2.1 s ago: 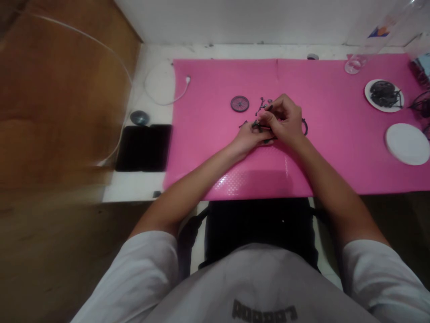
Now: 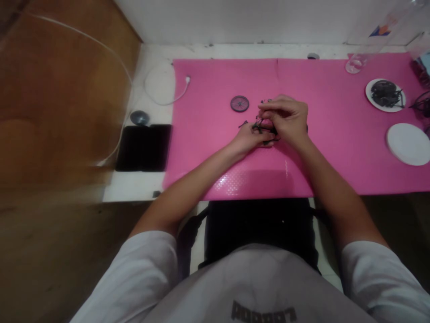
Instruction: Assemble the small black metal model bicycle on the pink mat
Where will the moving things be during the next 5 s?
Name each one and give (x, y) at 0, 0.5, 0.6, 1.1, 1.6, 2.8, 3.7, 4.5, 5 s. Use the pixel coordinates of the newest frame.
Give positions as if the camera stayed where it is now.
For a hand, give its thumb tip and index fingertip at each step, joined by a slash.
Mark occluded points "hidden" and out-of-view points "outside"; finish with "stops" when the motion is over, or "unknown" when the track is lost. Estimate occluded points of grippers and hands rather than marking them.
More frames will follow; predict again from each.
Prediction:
black model bicycle frame with front wheel: (264, 126) (264, 126) (263, 125) (264, 125) (263, 125) (260, 123) (259, 113) (259, 112) (258, 110)
small black-handled screwdriver: (264, 116) (263, 118) (262, 118) (263, 116) (262, 118) (272, 111) hidden hidden hidden
left hand: (279, 137)/(272, 130) (277, 136)/(273, 128) (278, 135)/(273, 128) (279, 136)/(273, 130) (281, 135)/(273, 130) (278, 133)/(272, 127) (270, 133)/(266, 126) (265, 134)/(263, 126) (271, 130)/(264, 123)
right hand: (260, 108)/(256, 109) (261, 108)/(254, 113) (262, 108)/(254, 115) (262, 108)/(262, 106) (258, 112)/(257, 113) (258, 115)/(258, 112) (255, 120)/(256, 118) (256, 119)/(257, 120) (258, 118)/(255, 116)

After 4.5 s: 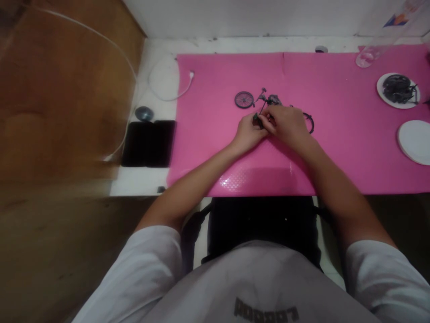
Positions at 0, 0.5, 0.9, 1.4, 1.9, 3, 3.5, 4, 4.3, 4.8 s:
black model bicycle frame with front wheel: (264, 108) (263, 105) (256, 93) (256, 92) (258, 91) (258, 97) stops
small black-handled screwdriver: hidden hidden (285, 107) (284, 108) (283, 109) hidden hidden hidden hidden (291, 92)
left hand: (270, 131)/(268, 122) (276, 126)/(269, 119) (270, 109)/(265, 104) (270, 111)/(264, 101) (270, 113)/(262, 102) (270, 115)/(265, 106) (270, 115)/(265, 106) (267, 116)/(265, 109) stops
right hand: (261, 115)/(262, 117) (263, 115)/(260, 113) (267, 105)/(268, 103) (267, 106)/(266, 106) (264, 108)/(265, 109) (262, 106)/(266, 107) (263, 113)/(273, 104) (264, 112)/(274, 106) (272, 98)/(274, 102) (284, 92)/(280, 75)

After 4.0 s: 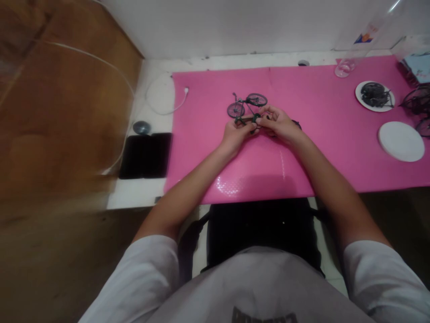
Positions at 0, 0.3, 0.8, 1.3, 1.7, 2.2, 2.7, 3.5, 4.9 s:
black model bicycle frame with front wheel: (249, 109) (248, 109) (246, 110) (245, 108) (242, 107) (221, 95) (224, 98) (226, 99) (245, 109)
small black-handled screwdriver: hidden hidden (276, 102) (274, 101) (274, 102) (283, 94) (277, 107) (296, 98) (269, 116)
left hand: (257, 124)/(255, 118) (257, 124)/(256, 118) (256, 122)/(254, 116) (255, 122)/(253, 116) (253, 120)/(250, 115) (233, 105)/(230, 101) (234, 107)/(231, 104) (236, 108)/(234, 105) (252, 123)/(251, 116)
right hand: (254, 121)/(263, 115) (259, 109)/(262, 112) (270, 102)/(266, 87) (267, 101)/(265, 100) (268, 102)/(264, 98) (281, 93)/(275, 86) (266, 105)/(264, 105) (279, 94)/(280, 99) (253, 113)/(248, 111)

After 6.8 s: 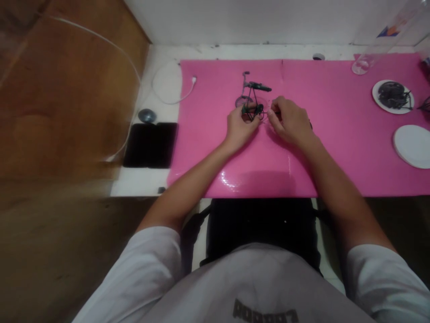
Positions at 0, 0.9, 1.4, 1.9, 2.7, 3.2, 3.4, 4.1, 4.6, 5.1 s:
black model bicycle frame with front wheel: (253, 99) (252, 96) (251, 94) (252, 92) (258, 89) (257, 90) (255, 91) (250, 91) (254, 93) (255, 91)
left hand: (263, 116)/(257, 104) (261, 111)/(256, 102) (260, 110)/(256, 100) (259, 109)/(255, 96) (257, 107)/(259, 96) (263, 108)/(260, 96) (262, 109)/(257, 96) (261, 106)/(257, 93) (261, 110)/(264, 96) (261, 112)/(263, 97)
right hand: (265, 110)/(268, 112) (263, 110)/(267, 111) (262, 110)/(266, 112) (264, 108)/(264, 113) (266, 106)/(255, 115) (268, 102)/(261, 117) (267, 103)/(261, 116) (255, 115)/(258, 108) (256, 118)/(262, 105) (256, 116)/(263, 108)

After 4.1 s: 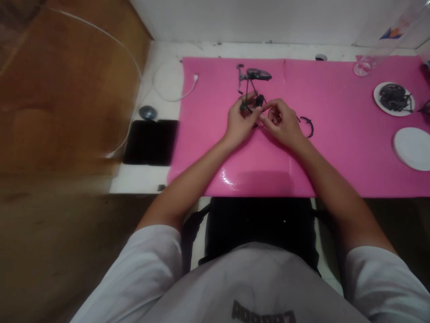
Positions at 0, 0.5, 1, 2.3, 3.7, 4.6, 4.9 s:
black model bicycle frame with front wheel: (252, 91) (257, 92) (257, 91) (252, 94) (265, 101) (268, 107) (265, 102)
left hand: (263, 105)/(259, 93) (263, 109)/(266, 95) (263, 112)/(265, 96) (265, 111)/(258, 102) (269, 117)/(263, 107) (268, 115)/(266, 108) (268, 113)/(263, 104)
right hand: (257, 114)/(259, 108) (257, 117)/(264, 105) (257, 116)/(264, 107) (252, 123)/(258, 98) (257, 115)/(261, 107) (264, 110)/(269, 107) (267, 108)/(265, 107)

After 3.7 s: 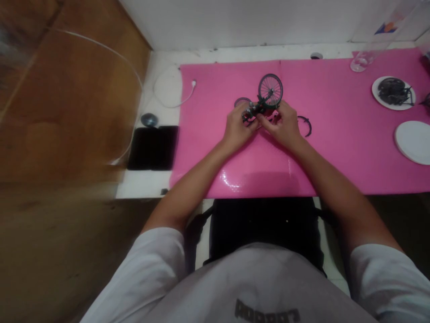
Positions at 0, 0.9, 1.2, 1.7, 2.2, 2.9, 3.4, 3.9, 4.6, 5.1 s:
black model bicycle frame with front wheel: (261, 102) (265, 108) (261, 104) (256, 100) (255, 99) (255, 99) (253, 98) (250, 97) (246, 96) (241, 94)
left hand: (266, 118)/(260, 108) (265, 117)/(262, 109) (265, 114)/(260, 106) (264, 116)/(257, 107) (264, 115)/(255, 109) (265, 114)/(255, 108) (265, 114)/(253, 108) (260, 107)/(254, 107) (260, 111)/(252, 104) (255, 104)/(246, 100)
right hand: (254, 116)/(258, 108) (260, 111)/(266, 108) (264, 109)/(262, 108) (265, 109)/(263, 108) (266, 107)/(265, 108) (269, 105)/(266, 103) (268, 108)/(263, 108) (261, 111)/(264, 100) (256, 116)/(259, 103) (262, 111)/(264, 101)

